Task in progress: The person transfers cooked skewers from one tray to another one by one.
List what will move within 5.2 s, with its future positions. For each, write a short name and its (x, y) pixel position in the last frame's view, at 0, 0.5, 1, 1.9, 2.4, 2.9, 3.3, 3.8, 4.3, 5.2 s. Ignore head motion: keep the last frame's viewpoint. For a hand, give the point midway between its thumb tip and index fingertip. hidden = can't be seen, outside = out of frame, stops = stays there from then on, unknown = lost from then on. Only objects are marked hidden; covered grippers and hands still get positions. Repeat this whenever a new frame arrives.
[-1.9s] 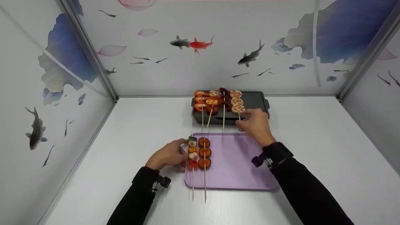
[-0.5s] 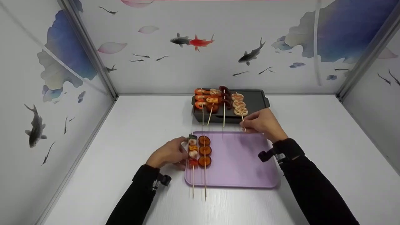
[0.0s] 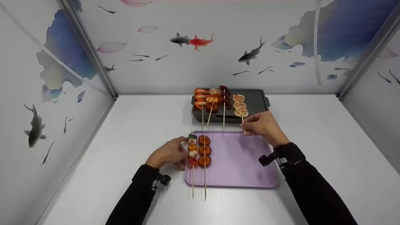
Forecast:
lotus root skewer: (240, 109) (241, 111) (243, 113) (241, 126) (242, 132) (238, 138) (236, 143) (233, 146) (228, 150) (218, 154)
right hand: (244, 126) (244, 129) (245, 134) (246, 150) (248, 158) (246, 164) (245, 168) (242, 172) (238, 176) (226, 179)

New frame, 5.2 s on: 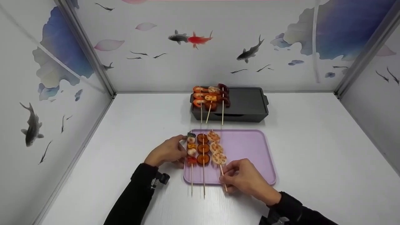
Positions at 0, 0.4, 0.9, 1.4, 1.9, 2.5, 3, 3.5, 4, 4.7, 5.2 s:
right hand: (225, 177) (224, 177) (221, 178) (220, 177) (221, 175) (223, 172) (225, 168) (229, 161) (234, 151) (235, 135) (233, 125)

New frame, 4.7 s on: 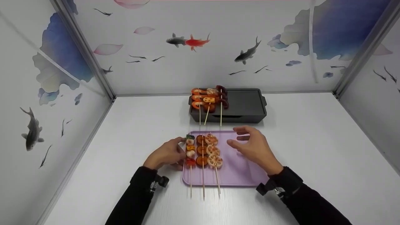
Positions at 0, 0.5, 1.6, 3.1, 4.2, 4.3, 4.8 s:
dark red octopus tentacle skewer: (222, 100) (222, 100) (222, 100) (223, 101) (225, 104) (226, 104) (228, 106)
right hand: (233, 136) (231, 126) (225, 113) (226, 116) (229, 120) (229, 121) (232, 128)

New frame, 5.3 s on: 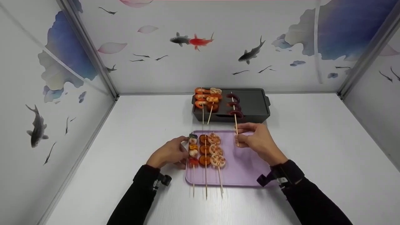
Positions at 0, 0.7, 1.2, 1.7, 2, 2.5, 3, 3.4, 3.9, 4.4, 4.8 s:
dark red octopus tentacle skewer: (234, 109) (234, 114) (235, 122) (236, 127) (235, 131) (234, 139) (232, 142) (230, 146) (229, 149) stops
right hand: (238, 134) (239, 141) (241, 149) (242, 156) (243, 161) (241, 168) (240, 171) (239, 173) (237, 177) stops

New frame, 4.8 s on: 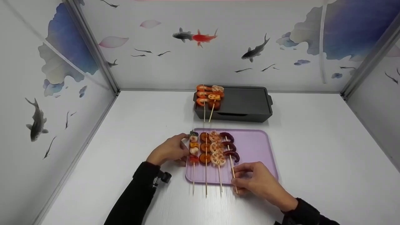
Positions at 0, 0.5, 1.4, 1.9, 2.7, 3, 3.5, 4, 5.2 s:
left hand: (193, 145) (193, 145) (193, 145) (193, 145) (193, 145) (193, 145) (193, 145) (190, 144) (206, 116)
right hand: (235, 177) (235, 176) (239, 171) (248, 161) (270, 146) (272, 148) stops

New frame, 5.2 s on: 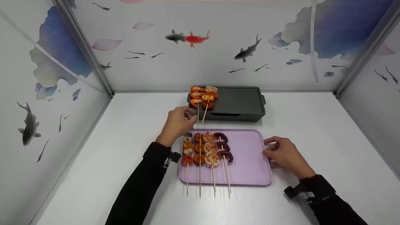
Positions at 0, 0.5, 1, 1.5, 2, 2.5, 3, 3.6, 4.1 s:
mixed skewer with lotus root and mushroom: (208, 99) (208, 99) (208, 99) (209, 99) (210, 99) (213, 100) (216, 107) (223, 117) (229, 130)
left hand: (199, 116) (209, 117) (210, 117) (210, 118) (212, 117) (214, 121) (218, 132) (225, 145) (234, 162)

